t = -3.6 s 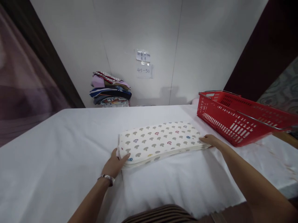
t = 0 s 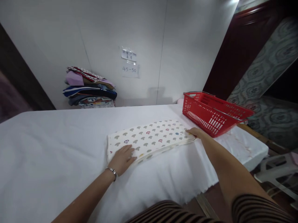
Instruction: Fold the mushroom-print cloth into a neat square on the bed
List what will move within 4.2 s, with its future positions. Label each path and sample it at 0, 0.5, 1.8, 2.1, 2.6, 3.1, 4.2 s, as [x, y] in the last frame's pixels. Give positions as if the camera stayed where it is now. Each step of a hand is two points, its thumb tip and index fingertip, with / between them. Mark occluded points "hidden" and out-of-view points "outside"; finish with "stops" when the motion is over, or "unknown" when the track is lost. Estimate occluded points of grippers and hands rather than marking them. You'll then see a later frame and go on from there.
white mushroom-print cloth: [150, 139] [151, 138] [133, 148] [126, 149] [126, 147] [135, 144] [137, 145]
left hand: [135, 156]/[135, 150] [144, 141]/[143, 138] [118, 131]/[125, 131] [101, 133]/[122, 134] unknown
right hand: [185, 130]/[189, 133] [185, 128]/[184, 128] [118, 147]/[120, 146] [115, 150]/[118, 150] [109, 157]/[109, 157] [148, 135]/[146, 133] [136, 133]/[136, 127]

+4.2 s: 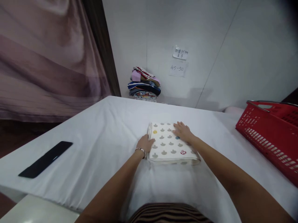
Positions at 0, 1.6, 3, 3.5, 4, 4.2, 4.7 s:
white mushroom-print cloth: [171, 143] [171, 145] [165, 133] [166, 132] [165, 134] [163, 133] [169, 135]
left hand: [154, 139]/[150, 138] [157, 130]/[155, 126] [153, 151]/[157, 144] [158, 145]/[159, 144] [158, 149]/[160, 149] [158, 152]/[160, 150] [149, 125]/[144, 124]
right hand: [173, 131]/[174, 125] [178, 130]/[177, 128] [191, 147]/[183, 141] [181, 145]/[176, 140] [180, 144]/[176, 138] [168, 142]/[167, 134] [180, 131]/[186, 128]

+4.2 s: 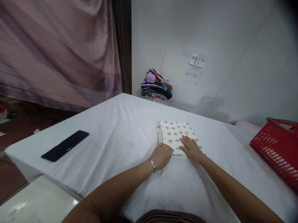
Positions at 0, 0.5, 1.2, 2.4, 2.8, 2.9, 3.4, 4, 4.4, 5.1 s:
white mushroom-print cloth: [177, 138] [180, 140] [201, 152] [202, 146] [201, 147] [201, 147] [200, 146] stops
left hand: [171, 156]/[173, 154] [162, 127]/[156, 125] [176, 145]/[173, 142] [178, 147]/[178, 142] [177, 147]/[179, 143] [178, 147]/[180, 143] [178, 145]/[181, 144] [184, 139]/[182, 142] [182, 140]/[181, 142] [183, 140]/[183, 141]
right hand: [181, 147]/[179, 138] [192, 138]/[198, 135] [200, 133]/[198, 131] [185, 150]/[184, 146] [187, 148]/[185, 147] [187, 148]/[185, 147] [189, 146]/[188, 142] [194, 142]/[193, 141] [195, 141]/[195, 140] [196, 139]/[196, 137]

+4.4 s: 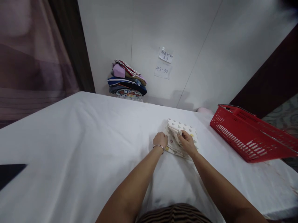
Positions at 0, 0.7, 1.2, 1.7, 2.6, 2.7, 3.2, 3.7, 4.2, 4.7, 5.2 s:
white mushroom-print cloth: [181, 138] [181, 138] [180, 137] [181, 136] [181, 137] [180, 136] [181, 137] [186, 140] [185, 140] stops
left hand: [166, 136]/[165, 138] [167, 136]/[167, 136] [170, 137]/[167, 135] [167, 138]/[166, 136] [164, 137]/[164, 138] [163, 137]/[164, 138] [164, 137]/[162, 135] [172, 148]/[168, 143] [183, 147]/[181, 139] [168, 128]/[169, 125] [165, 124]/[167, 123]
right hand: [178, 135]/[177, 133] [179, 132]/[178, 130] [179, 131]/[178, 129] [173, 137]/[170, 135] [172, 145]/[168, 142] [178, 144]/[175, 140] [198, 143]/[198, 141] [201, 145]/[203, 139] [190, 140]/[190, 134] stops

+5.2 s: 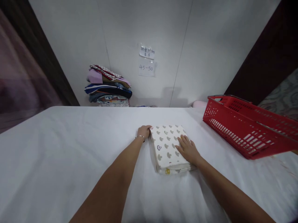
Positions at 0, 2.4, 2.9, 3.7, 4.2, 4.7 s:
white mushroom-print cloth: [172, 147] [151, 135] stops
right hand: [177, 147]/[178, 139] [168, 130]/[171, 128] [171, 141]/[168, 140] [171, 142]/[167, 141] [169, 143]/[166, 140] [172, 142]/[169, 143]

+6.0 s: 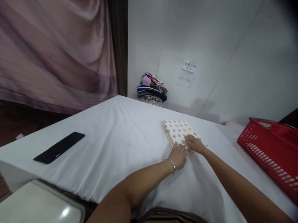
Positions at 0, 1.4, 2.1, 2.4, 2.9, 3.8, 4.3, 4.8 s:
left hand: [187, 158]/[188, 151] [165, 125]/[166, 125] [165, 123]/[165, 126] [166, 124]/[166, 126] stops
right hand: [185, 140]/[184, 136] [171, 135]/[169, 126] [188, 126]/[190, 123] [186, 126]/[189, 125] stops

